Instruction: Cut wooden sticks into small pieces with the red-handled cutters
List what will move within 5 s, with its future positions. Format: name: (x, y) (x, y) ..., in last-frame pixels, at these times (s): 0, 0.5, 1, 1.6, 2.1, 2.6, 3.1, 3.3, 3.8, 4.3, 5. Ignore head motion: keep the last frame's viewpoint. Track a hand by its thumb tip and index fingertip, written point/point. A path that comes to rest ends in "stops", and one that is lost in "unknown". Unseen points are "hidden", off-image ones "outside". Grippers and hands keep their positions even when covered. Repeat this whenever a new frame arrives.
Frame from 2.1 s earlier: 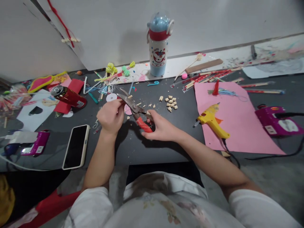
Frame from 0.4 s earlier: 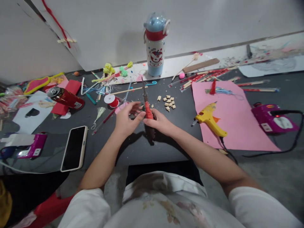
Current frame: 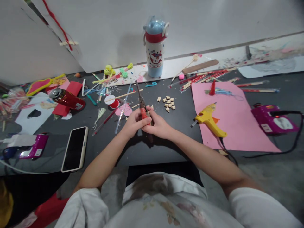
red-handled cutters: (143, 110) (142, 110) (144, 111) (136, 115) (137, 115) (137, 116) (137, 115) (142, 111) (142, 110) (141, 110) (137, 116)
thin wooden stick: (129, 94) (129, 94) (129, 93) (120, 102) (121, 102) (121, 102) (126, 100) (126, 97) (125, 97) (122, 98) (121, 102)
left hand: (151, 120)/(152, 110) (150, 120)/(151, 110) (139, 113)/(139, 104) (122, 107)/(124, 104) (122, 108)/(125, 105) (120, 108)/(125, 106) (125, 107)/(125, 101) (135, 111)/(135, 111) (148, 116)/(147, 112) (148, 115)/(147, 112) (123, 107)/(124, 104)
right hand: (142, 127)/(142, 114) (141, 129)/(143, 110) (141, 126)/(145, 118) (140, 136)/(143, 121) (140, 137)/(144, 122) (140, 137)/(143, 122) (139, 133)/(146, 125) (140, 126)/(146, 121) (140, 126)/(141, 119) (140, 126)/(141, 118) (139, 137)/(143, 124)

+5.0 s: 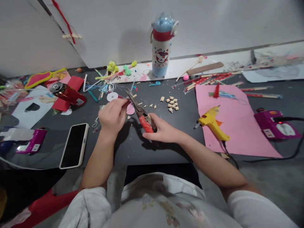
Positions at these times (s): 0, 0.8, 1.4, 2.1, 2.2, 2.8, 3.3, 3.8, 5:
red-handled cutters: (141, 115) (141, 116) (145, 111) (145, 109) (144, 109) (145, 109) (141, 113) (141, 114) (147, 109)
left hand: (127, 105)/(128, 102) (126, 106)/(128, 103) (145, 113)/(142, 111) (153, 120)/(150, 109) (153, 120)/(150, 110) (128, 105)/(129, 101) (128, 104)/(129, 100) (128, 104)/(129, 103) (154, 117)/(153, 113)
right hand: (143, 137)/(146, 123) (143, 137)/(146, 122) (143, 128)/(147, 121) (143, 127)/(144, 119) (143, 127)/(145, 120) (143, 126)/(148, 121) (143, 133)/(147, 122) (143, 135)/(149, 122) (144, 126)/(145, 118)

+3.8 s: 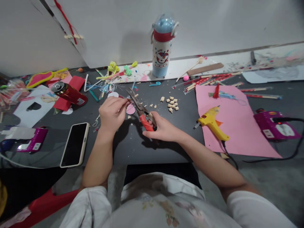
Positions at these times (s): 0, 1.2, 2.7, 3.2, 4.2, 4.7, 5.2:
red-handled cutters: (141, 113) (147, 108) (155, 102) (158, 96) (157, 95) (157, 95) (151, 98)
thin wooden stick: (126, 99) (128, 95) hidden hidden hidden hidden (120, 74)
left hand: (129, 104)/(130, 102) (154, 116)/(153, 112) (143, 99)/(141, 98) (139, 81)/(135, 82) (138, 86)/(135, 87) (125, 75)/(120, 75) (128, 77)/(127, 83)
right hand: (143, 134)/(149, 121) (144, 126)/(145, 118) (149, 114)/(151, 112) (152, 108)/(153, 108) unknown

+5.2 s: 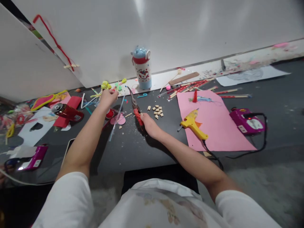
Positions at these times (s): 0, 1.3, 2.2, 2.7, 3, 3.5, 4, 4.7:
red-handled cutters: (136, 110) hidden (125, 124) stops
thin wooden stick: (110, 92) (114, 112) (98, 114) (98, 115) (99, 114) (102, 115) (107, 117) (107, 116)
left hand: (117, 93)/(116, 98) (117, 114)/(118, 115) (105, 111)/(105, 111) (105, 111)/(105, 112) (105, 111)/(104, 111) (111, 113)/(110, 112) (115, 113)/(113, 114) (114, 113)/(112, 114)

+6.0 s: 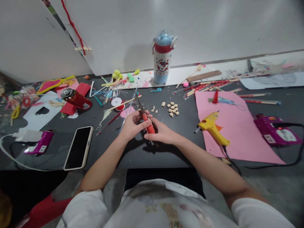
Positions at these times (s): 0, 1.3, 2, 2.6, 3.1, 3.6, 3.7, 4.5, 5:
red-handled cutters: (144, 115) (142, 118) (148, 114) (146, 115) (147, 114) (146, 113) (146, 112) (140, 120) (141, 120)
thin wooden stick: (125, 103) (126, 105) (127, 101) (118, 105) (129, 101) (130, 101) (130, 101) (126, 106) (126, 105)
left hand: (151, 122)/(149, 114) (150, 139)/(151, 115) (126, 108)/(139, 105) (116, 102)/(127, 111) (157, 126)/(154, 117) (157, 127)/(154, 117) (151, 121)/(150, 114) (126, 111)/(130, 109) (126, 111)/(131, 110)
right hand: (144, 136)/(144, 121) (145, 141)/(145, 114) (146, 134)/(146, 123) (147, 137)/(145, 128) (146, 132)/(145, 123) (146, 133)/(145, 118) (146, 132)/(148, 121) (144, 141)/(150, 128) (143, 141)/(150, 131)

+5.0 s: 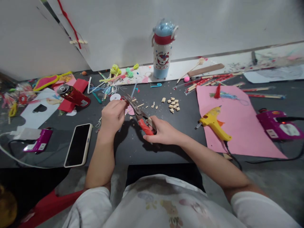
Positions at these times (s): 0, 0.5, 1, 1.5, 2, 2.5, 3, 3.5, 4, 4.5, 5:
red-handled cutters: (140, 117) (150, 106) (147, 108) (147, 108) (148, 108) (148, 108) (141, 109) (139, 114) (139, 115) (149, 106) (148, 107)
thin wooden stick: (125, 101) (133, 88) (130, 90) (132, 89) (131, 89) (131, 89) (126, 96) (125, 100) (126, 101) (134, 88) (132, 90)
left hand: (125, 107)/(130, 107) (147, 115)/(147, 107) (154, 119)/(153, 109) (153, 121)/(153, 109) (153, 122)/(153, 110) (153, 121)/(153, 110) (128, 107)/(125, 99) (125, 105)/(128, 101) (124, 108)/(129, 109) (136, 110)/(134, 105) (153, 120)/(155, 110)
right hand: (143, 138)/(150, 128) (145, 123)/(148, 118) (144, 127)/(145, 117) (144, 128)/(146, 118) (145, 130)/(145, 117) (144, 128)/(144, 119) (146, 130)/(150, 116) (146, 134)/(149, 121) (146, 137)/(148, 120) (145, 125)/(150, 117) (145, 127)/(146, 116)

